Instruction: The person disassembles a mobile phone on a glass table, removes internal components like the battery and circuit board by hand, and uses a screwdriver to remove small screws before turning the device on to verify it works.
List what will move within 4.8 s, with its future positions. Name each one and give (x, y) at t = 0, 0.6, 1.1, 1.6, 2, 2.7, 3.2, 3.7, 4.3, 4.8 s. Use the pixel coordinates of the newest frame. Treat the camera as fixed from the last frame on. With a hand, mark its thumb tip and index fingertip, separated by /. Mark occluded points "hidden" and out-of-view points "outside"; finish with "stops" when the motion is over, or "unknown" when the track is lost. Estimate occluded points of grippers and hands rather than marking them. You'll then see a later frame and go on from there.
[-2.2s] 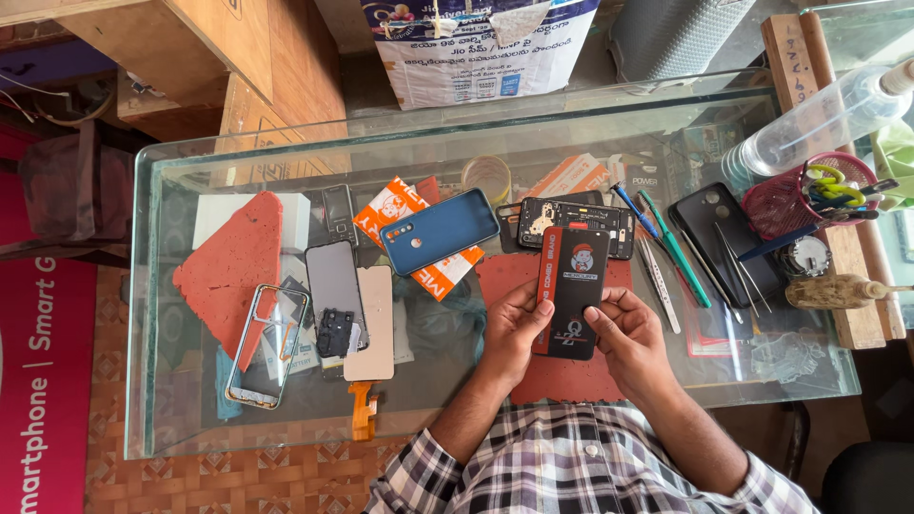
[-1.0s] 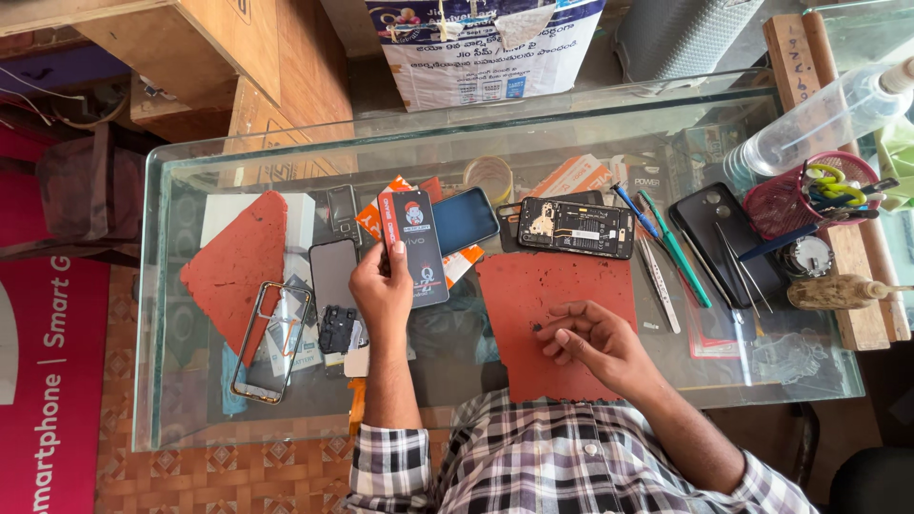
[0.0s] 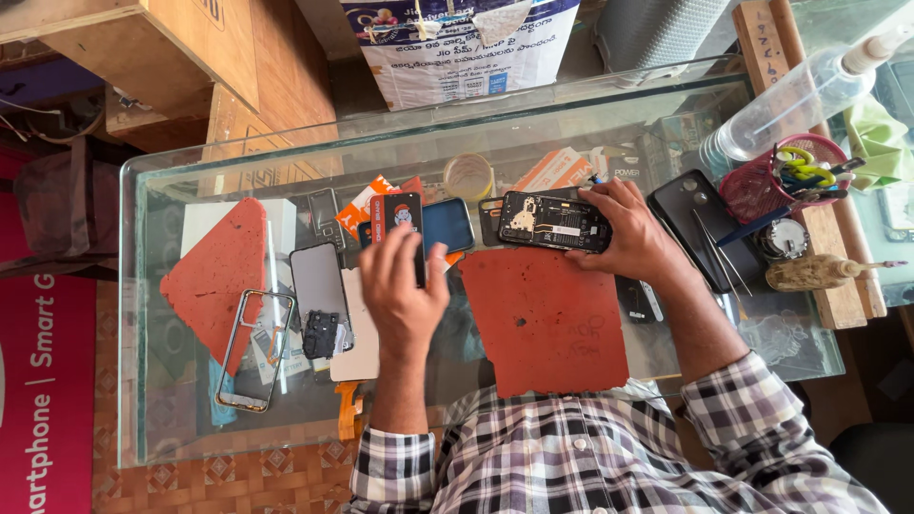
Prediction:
opened black phone with exposed internals: (556, 224) (566, 320) stops
small blue screwdriver: (617, 204) (617, 204) (617, 204) (631, 202) (658, 185) (574, 295) (557, 289) (545, 290) (549, 284) (563, 280)
dark phone back cover with copper patch: (490, 221) (490, 221) (490, 221) (548, 215) stops
left hand: (441, 245)/(416, 236) (543, 361)/(537, 289) (554, 371)/(538, 297) (562, 288)/(530, 232) (542, 284)/(525, 234) (544, 369)/(517, 293) (544, 369)/(516, 293) (546, 369)/(518, 295) stops
right hand: (574, 258)/(583, 191) (584, 351)/(581, 286) (630, 223)/(632, 205) (638, 220)/(644, 212) (655, 221)/(669, 183) (567, 314)/(602, 291) (557, 305)/(581, 289) (542, 302)/(557, 275) (547, 301)/(564, 271) (564, 301)/(595, 270)

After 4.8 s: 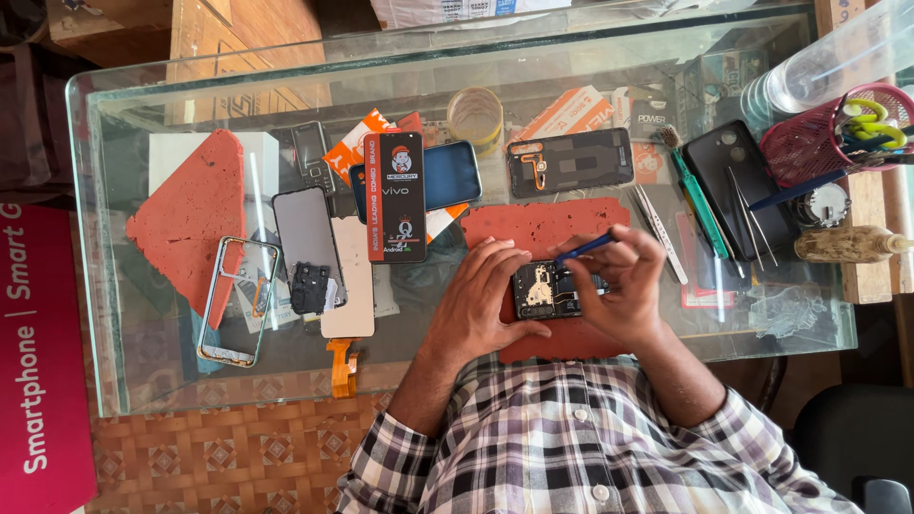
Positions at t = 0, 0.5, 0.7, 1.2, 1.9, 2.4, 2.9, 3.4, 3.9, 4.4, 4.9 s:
small blue screwdriver: (584, 247) (555, 262) (558, 257) (549, 267) (552, 259) (558, 252) (547, 268) (539, 263) (549, 259) (558, 255) (552, 249)
left hand: (550, 341)/(524, 255) (548, 337)/(519, 251) (547, 335)/(513, 243) stops
right hand: (575, 263)/(614, 232) (550, 279)/(561, 257) (546, 265)/(568, 246) (548, 273)/(548, 266) (552, 267)/(558, 245) (548, 264)/(565, 235) (556, 277)/(559, 249) (539, 275)/(538, 248) (556, 278)/(548, 249) (543, 268)/(554, 230) (541, 269)/(574, 245)

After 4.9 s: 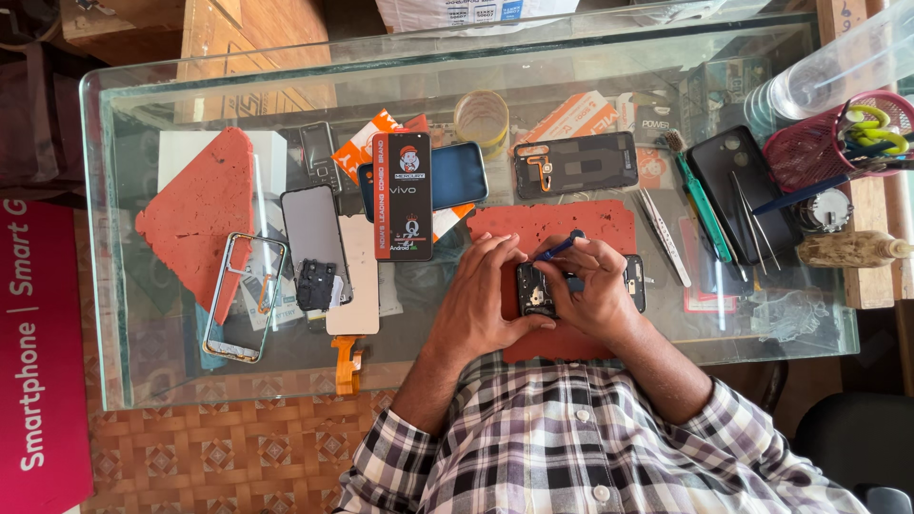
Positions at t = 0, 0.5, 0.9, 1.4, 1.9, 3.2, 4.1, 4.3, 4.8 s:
small blue screwdriver: (557, 248) (539, 262) (536, 255) (532, 262) (531, 265) (539, 251) (548, 273) (543, 280) (534, 290)
right hand: (545, 269)/(580, 244) (527, 271)/(547, 251) (525, 269)/(541, 244) (525, 268)/(538, 241) (543, 271)/(544, 248) (526, 264)/(545, 234) (540, 296)/(568, 253) (538, 299)/(557, 267) (528, 301)/(542, 280)

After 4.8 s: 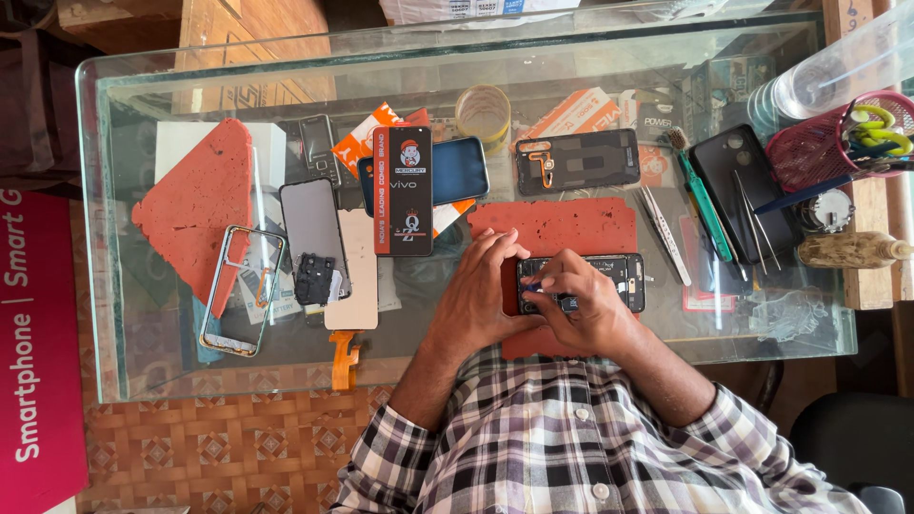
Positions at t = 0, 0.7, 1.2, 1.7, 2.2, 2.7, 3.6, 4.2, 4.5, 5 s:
small blue screwdriver: (536, 287) (528, 293) (528, 281) (531, 291) (528, 297) (532, 289) (535, 287) (559, 292) (548, 300) (528, 313)
left hand: (547, 325)/(513, 234) (544, 320)/(514, 234) (542, 318)/(513, 236) (540, 315)/(514, 234) (543, 322)/(511, 232) (545, 322)/(512, 232) (546, 321)/(512, 230) (543, 325)/(516, 232) (542, 321)/(514, 233) (537, 306)/(513, 232)
right hand: (529, 297)/(545, 277) (530, 301)/(535, 289) (525, 299)/(533, 282) (523, 308)/(535, 285) (531, 303)/(535, 289) (531, 293)/(532, 275) (533, 292)/(539, 271) (552, 309)/(581, 275) (542, 314)/(566, 286) (522, 330)/(525, 317)

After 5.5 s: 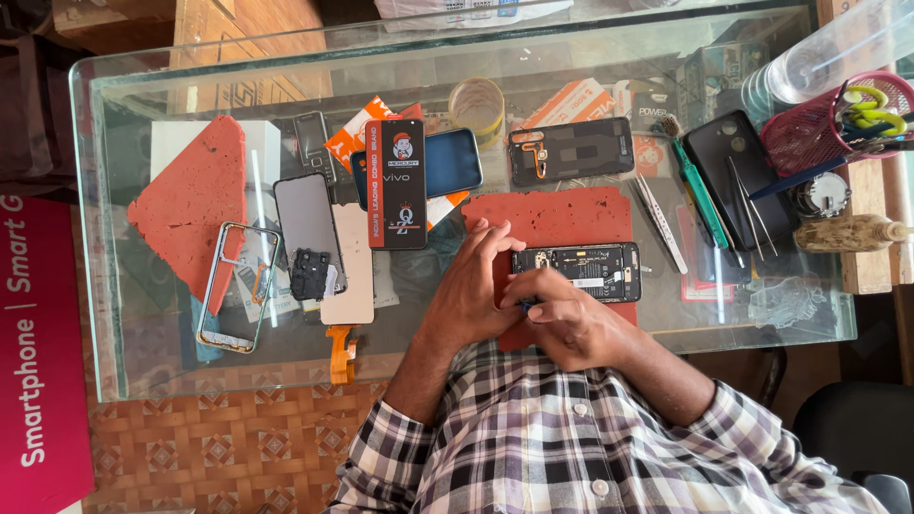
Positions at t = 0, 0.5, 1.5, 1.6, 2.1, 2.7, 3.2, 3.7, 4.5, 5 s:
opened black phone with exposed internals: (576, 274) (575, 274) (575, 272) (575, 273) (575, 272) (571, 274) (571, 274) (582, 271) (578, 257) (580, 256)
small blue screwdriver: (526, 304) (526, 301) (525, 296) (531, 292) (522, 300) (522, 303) (524, 304) (655, 255) (642, 239) (643, 238)
left hand: (532, 302)/(506, 225) (532, 295)/(509, 225) (536, 304)/(507, 226) (534, 307)/(509, 226) (526, 306)/(512, 224) (527, 307)/(508, 225) (524, 303)/(510, 226) (545, 309)/(535, 267) (579, 290)/(547, 212) (576, 292)/(537, 215)
right hand: (528, 321)/(536, 308) (532, 312)/(534, 301) (528, 311)/(535, 292) (521, 307)/(527, 281) (519, 320)/(526, 301) (519, 323)/(523, 312) (528, 321)/(524, 306) (632, 293)/(628, 238) (617, 239)/(623, 237) (618, 238)/(625, 239)

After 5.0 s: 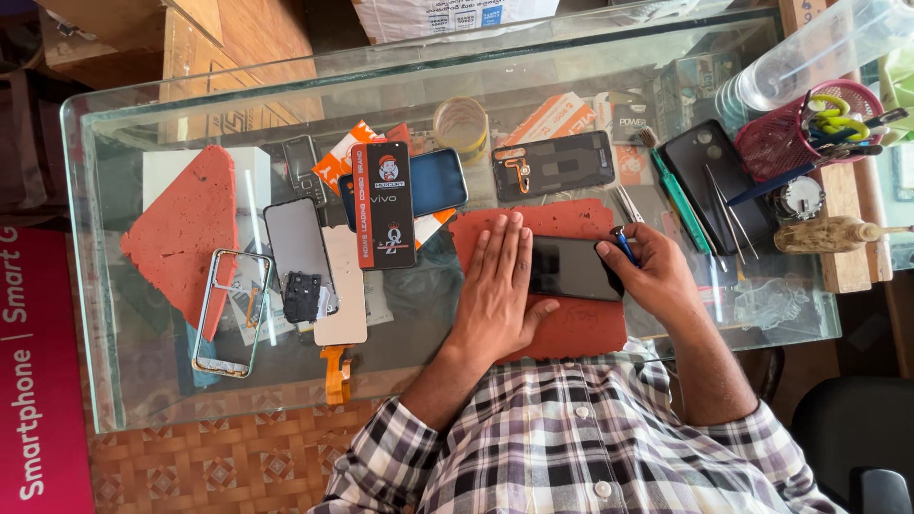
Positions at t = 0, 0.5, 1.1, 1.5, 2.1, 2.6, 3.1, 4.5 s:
opened black phone with exposed internals: (566, 267) (571, 272) (590, 301) stops
small blue screwdriver: (626, 247) (644, 254) (652, 316) (659, 309) stops
left hand: (562, 303)/(521, 228) (504, 282)/(494, 237) (510, 260)/(502, 261) (526, 251)/(512, 254) (538, 235)/(524, 240) (550, 200)/(536, 198) (540, 160)/(548, 154) (547, 172)/(534, 170)
right hand: (601, 247)/(609, 248) (611, 270)/(622, 254) (652, 321)/(646, 305) (646, 315)/(649, 305) stops

